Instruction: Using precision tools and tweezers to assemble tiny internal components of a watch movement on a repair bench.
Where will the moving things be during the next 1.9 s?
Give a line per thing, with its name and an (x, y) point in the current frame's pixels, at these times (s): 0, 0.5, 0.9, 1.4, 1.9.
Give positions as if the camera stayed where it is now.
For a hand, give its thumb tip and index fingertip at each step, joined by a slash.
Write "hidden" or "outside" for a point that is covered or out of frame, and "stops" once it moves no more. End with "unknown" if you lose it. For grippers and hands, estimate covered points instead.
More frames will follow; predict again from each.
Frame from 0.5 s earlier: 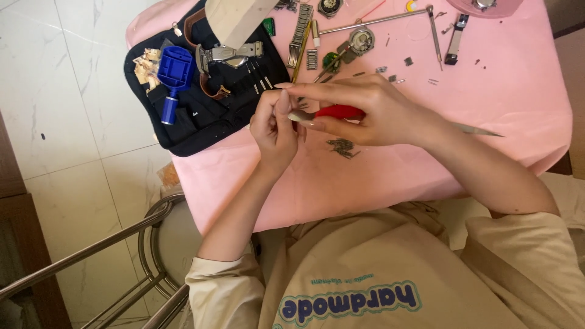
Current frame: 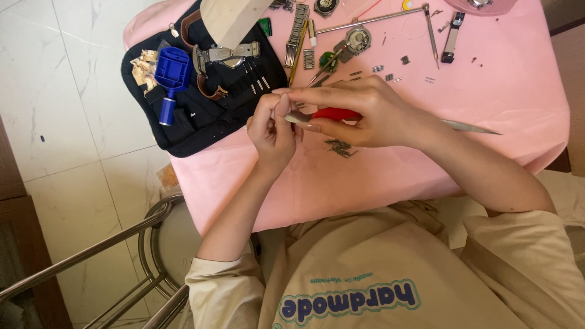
left hand: (280, 103)/(291, 113) (287, 101)/(294, 113) (292, 100)/(297, 107) (296, 104)/(305, 111) (288, 104)/(292, 101)
right hand: (313, 117)/(290, 95) (316, 117)/(296, 97) (316, 118)/(302, 95) (319, 104)/(292, 79) (318, 106)/(296, 83)

